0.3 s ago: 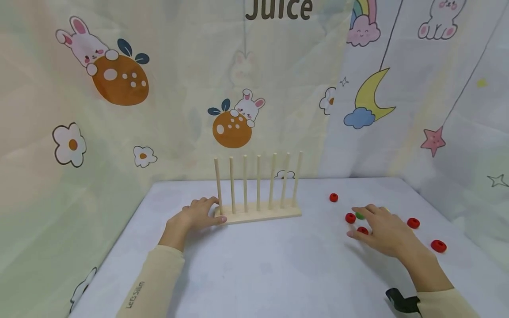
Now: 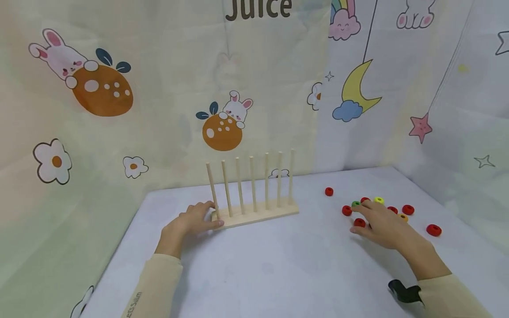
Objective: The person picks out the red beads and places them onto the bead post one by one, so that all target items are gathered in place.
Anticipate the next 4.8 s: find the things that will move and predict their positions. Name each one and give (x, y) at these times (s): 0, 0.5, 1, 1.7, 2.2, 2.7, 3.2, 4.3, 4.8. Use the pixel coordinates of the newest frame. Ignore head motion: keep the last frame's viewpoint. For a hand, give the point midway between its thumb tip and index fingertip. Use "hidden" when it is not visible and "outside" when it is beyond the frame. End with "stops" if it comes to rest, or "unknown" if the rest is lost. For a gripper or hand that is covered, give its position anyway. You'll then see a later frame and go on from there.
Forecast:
red bead: (360, 223) (359, 224) (361, 224) (354, 224) (344, 219) (329, 210) (311, 204) (276, 183) (260, 174)
right hand: (355, 223) (359, 233) (361, 233) (355, 229) (342, 225) (326, 216) (312, 208) (274, 187) (258, 179)

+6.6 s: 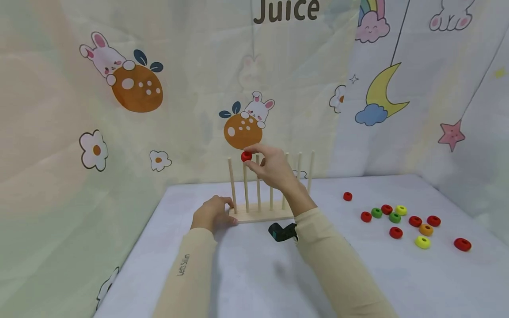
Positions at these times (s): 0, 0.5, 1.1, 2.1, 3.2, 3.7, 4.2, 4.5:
red bead: (247, 156) (245, 156) (248, 208) stops
right hand: (244, 158) (245, 156) (249, 163) (300, 188) (360, 202) (373, 206) (383, 218) (385, 223)

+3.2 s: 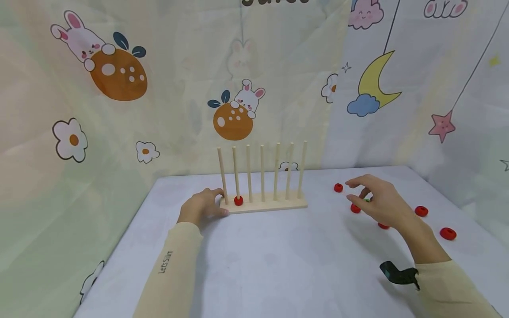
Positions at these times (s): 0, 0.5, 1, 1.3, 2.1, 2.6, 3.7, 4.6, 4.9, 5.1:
red bead: (383, 225) (383, 225) (383, 225) (383, 225) (380, 228) (374, 220) (353, 205) (328, 188) (320, 183) (315, 181)
right hand: (351, 194) (363, 198) (373, 210) (375, 215) (375, 227) (369, 224) (354, 207) (329, 192) (324, 187) (318, 184)

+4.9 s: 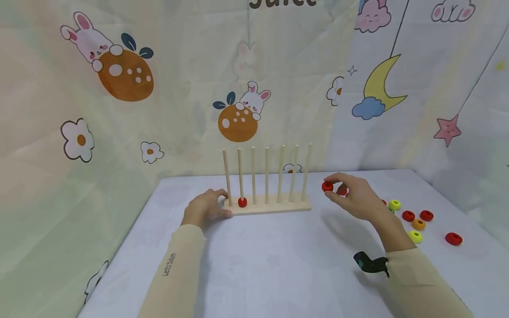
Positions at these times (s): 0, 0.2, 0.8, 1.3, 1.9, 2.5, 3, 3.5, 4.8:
red bead: (328, 186) (322, 184) (303, 178) (294, 171) (281, 167) (267, 162) (255, 157) (246, 149) (242, 197)
right hand: (329, 190) (324, 187) (303, 181) (293, 174) (281, 170) (265, 166) (253, 158) (243, 150) (249, 162)

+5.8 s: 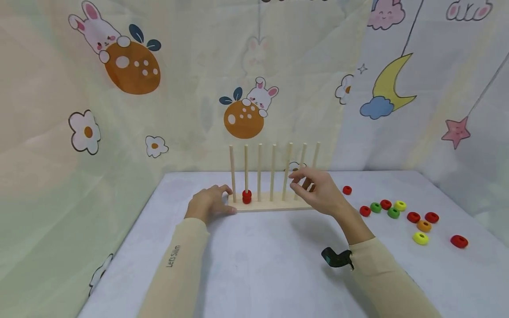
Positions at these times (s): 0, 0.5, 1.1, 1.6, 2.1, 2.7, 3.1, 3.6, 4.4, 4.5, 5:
red bead: (365, 211) (365, 211) (365, 211) (365, 211) (365, 211) (363, 212) (362, 216) (366, 211) (351, 198) (349, 197) (331, 193)
right hand: (293, 185) (316, 191) (338, 195) (353, 199) (361, 208) (363, 215) (361, 219) (361, 209) (350, 201) (348, 200) (330, 196)

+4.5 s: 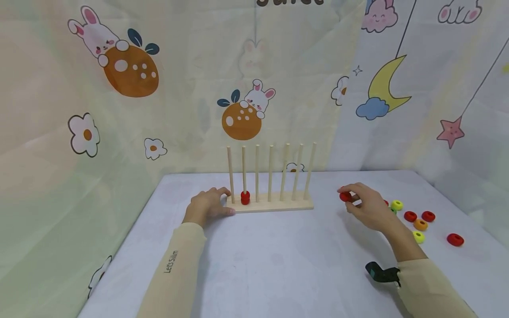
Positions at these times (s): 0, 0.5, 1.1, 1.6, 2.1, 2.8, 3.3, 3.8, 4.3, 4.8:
red bead: (345, 196) (328, 193) (311, 187) (296, 183) (284, 174) (266, 164) (252, 159) (242, 148) (230, 144) (225, 176)
right hand: (345, 200) (327, 196) (310, 190) (297, 184) (286, 177) (270, 167) (258, 162) (251, 151) (244, 144) (243, 148)

